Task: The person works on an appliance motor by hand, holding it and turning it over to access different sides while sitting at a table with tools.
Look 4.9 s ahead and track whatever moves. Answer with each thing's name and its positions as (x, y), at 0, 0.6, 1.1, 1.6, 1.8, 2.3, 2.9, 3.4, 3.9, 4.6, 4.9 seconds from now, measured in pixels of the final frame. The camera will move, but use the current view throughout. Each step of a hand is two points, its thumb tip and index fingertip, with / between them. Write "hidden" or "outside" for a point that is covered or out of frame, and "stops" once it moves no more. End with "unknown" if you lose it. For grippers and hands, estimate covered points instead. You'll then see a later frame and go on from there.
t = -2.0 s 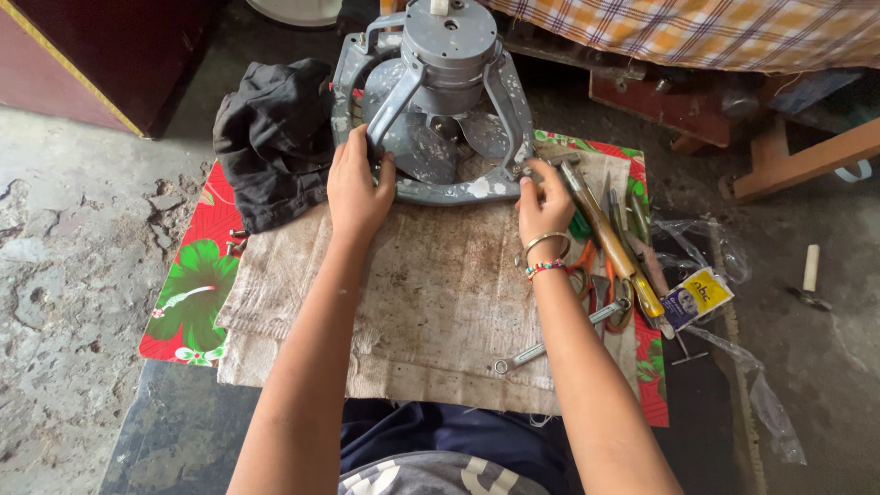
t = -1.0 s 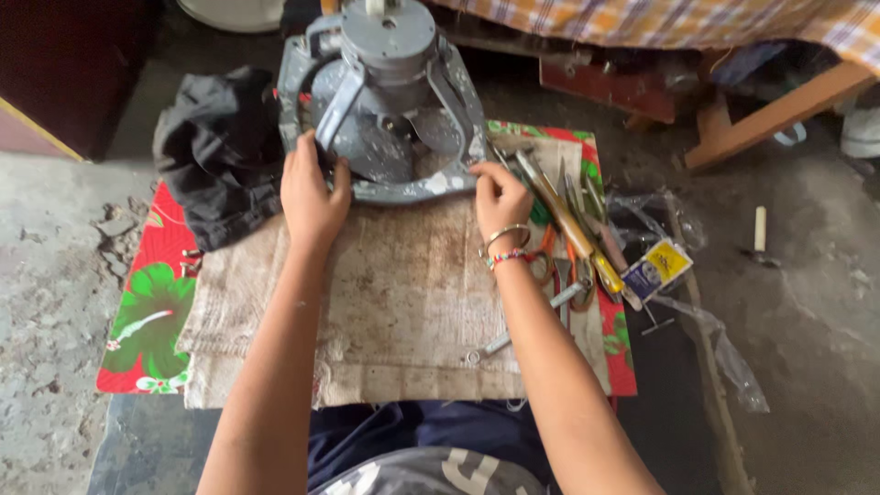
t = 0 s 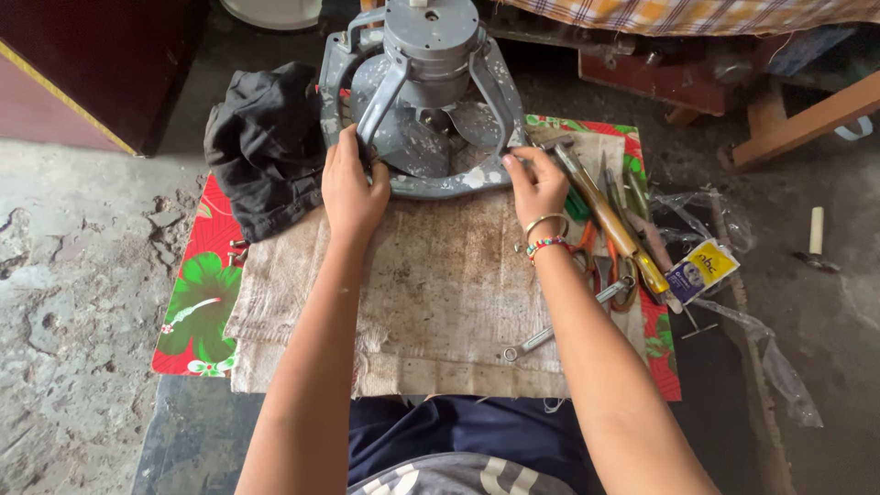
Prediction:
small metal bolt: (509, 157) (506, 156) (533, 157) (521, 156) (515, 158) (514, 160) (516, 164) (516, 160) (521, 169) (512, 171) (510, 169)
right hand: (509, 158)/(514, 156) (505, 157)/(511, 154) (526, 158)/(527, 159) (521, 165)/(520, 157) (510, 168)/(516, 160) (504, 172)/(516, 151) (511, 169)/(513, 166) (503, 173)/(519, 145) (508, 179)/(519, 164) (501, 185)/(516, 157) (499, 185)/(514, 159)

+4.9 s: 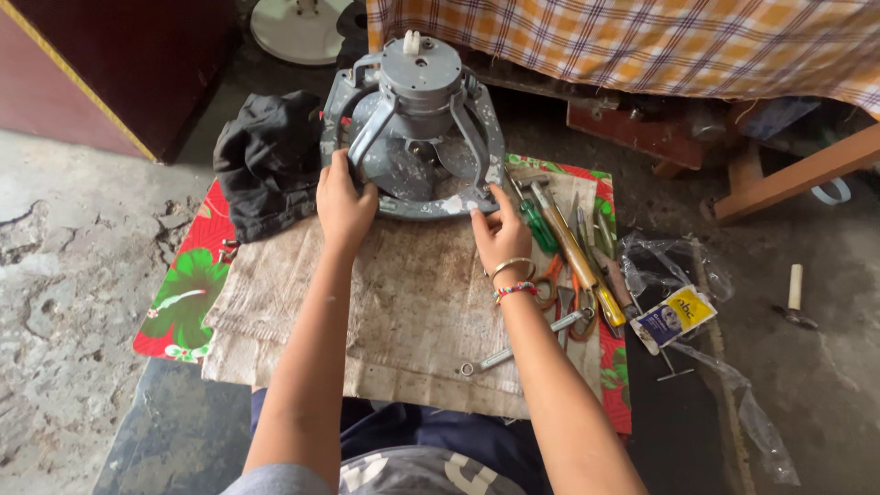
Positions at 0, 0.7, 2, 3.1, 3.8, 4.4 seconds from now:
right hand: (475, 211)/(490, 188) (491, 191)/(494, 185) (488, 195)/(499, 190) (487, 205)/(497, 208) (486, 198)/(497, 201) (495, 205)/(495, 191)

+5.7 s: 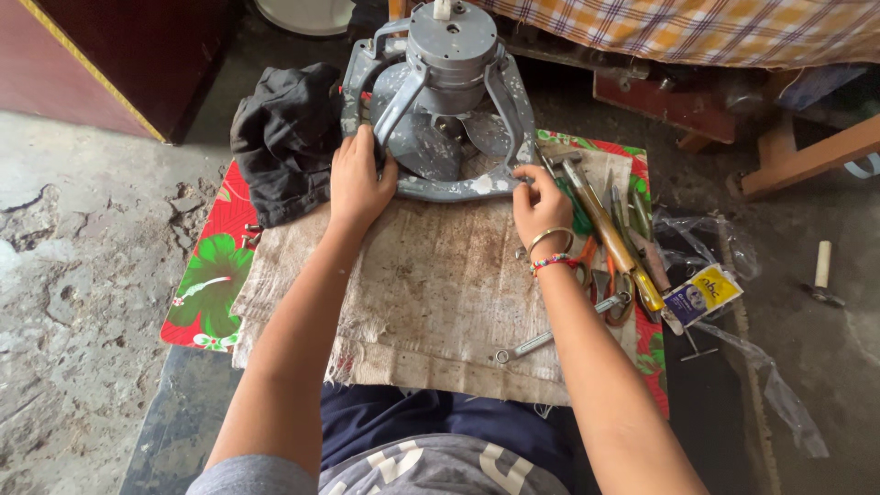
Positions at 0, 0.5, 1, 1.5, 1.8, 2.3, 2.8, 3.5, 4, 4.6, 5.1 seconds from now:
small metal bolt: (521, 175) (527, 176) (521, 172) (530, 166) (525, 169) (535, 163) (533, 162) (522, 166) (535, 166) stops
left hand: (388, 157)/(375, 141) (387, 157)/(376, 142) (387, 157)/(374, 140) (388, 159)/(377, 141) (388, 160)/(378, 136) (348, 150)/(364, 141) (341, 161)/(359, 152) (355, 165)/(371, 136) (361, 165)/(370, 136) stops
right hand: (524, 185)/(519, 173) (530, 186)/(520, 179) (526, 181)/(525, 166) (533, 170)/(530, 158) (525, 170)/(528, 160) (529, 168)/(531, 157) (529, 167)/(531, 155) (520, 172)/(525, 164) (531, 169)/(543, 153) (525, 167)/(534, 167) (535, 169)/(538, 166)

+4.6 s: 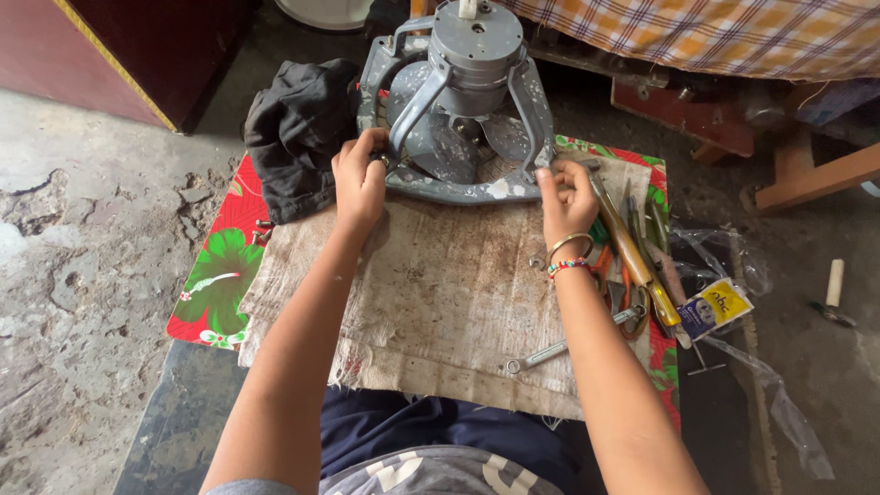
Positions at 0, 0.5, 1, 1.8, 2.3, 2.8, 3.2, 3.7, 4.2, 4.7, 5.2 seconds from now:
right hand: (540, 173)/(549, 173) (549, 175)/(552, 172) (531, 177)/(550, 172) (546, 173)/(546, 181) (544, 172)/(554, 179) (547, 176)/(553, 168) (545, 174)/(554, 173) (549, 179)/(558, 168) (534, 177)/(552, 170) (564, 175)/(555, 186) (562, 183)/(565, 164)

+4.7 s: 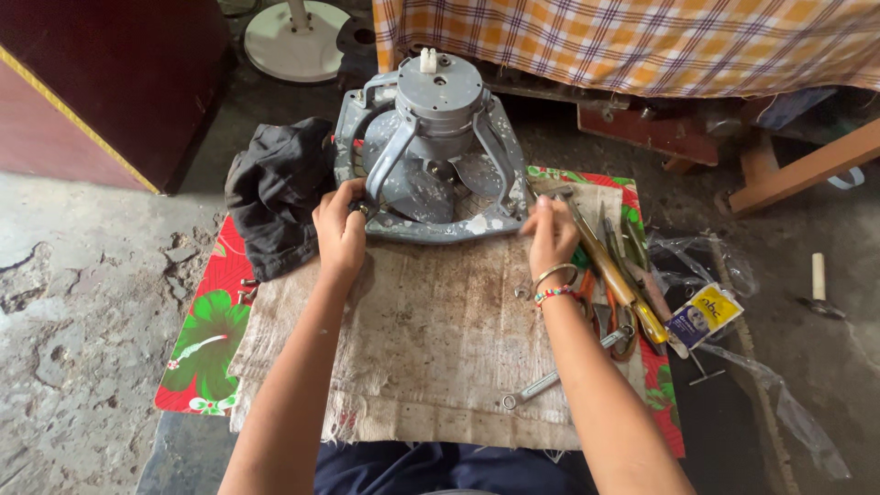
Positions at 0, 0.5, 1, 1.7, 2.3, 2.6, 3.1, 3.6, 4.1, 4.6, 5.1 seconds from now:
right hand: (539, 202)/(532, 213) (539, 210)/(539, 191) (513, 207)/(522, 205) (538, 199)/(530, 221) (530, 205)/(525, 194) (531, 198)/(528, 212) (533, 216)/(528, 194) (506, 209)/(527, 188) (536, 216)/(523, 223) (542, 209)/(542, 183) (518, 209)/(523, 198)

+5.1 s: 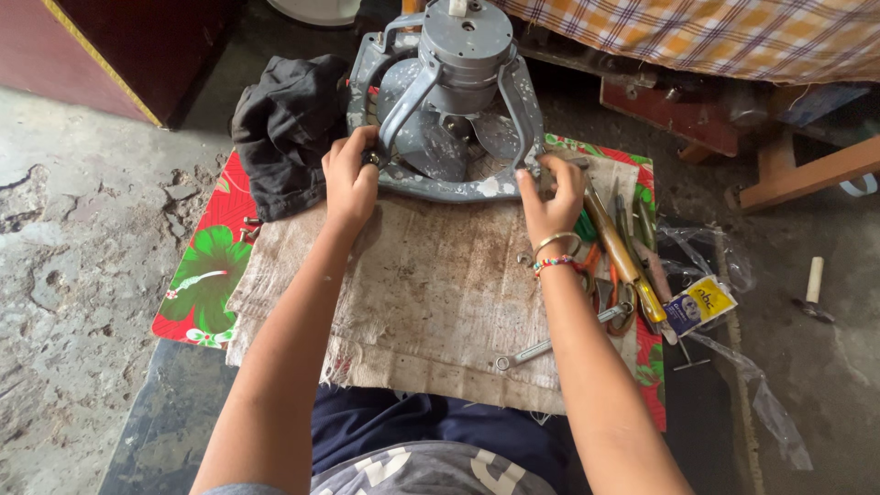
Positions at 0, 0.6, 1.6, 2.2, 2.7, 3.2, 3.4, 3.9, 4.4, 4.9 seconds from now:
right hand: (533, 180)/(539, 170) (541, 190)/(531, 197) (533, 175)/(550, 155) (547, 169)/(548, 182) (534, 172)/(543, 162) stops

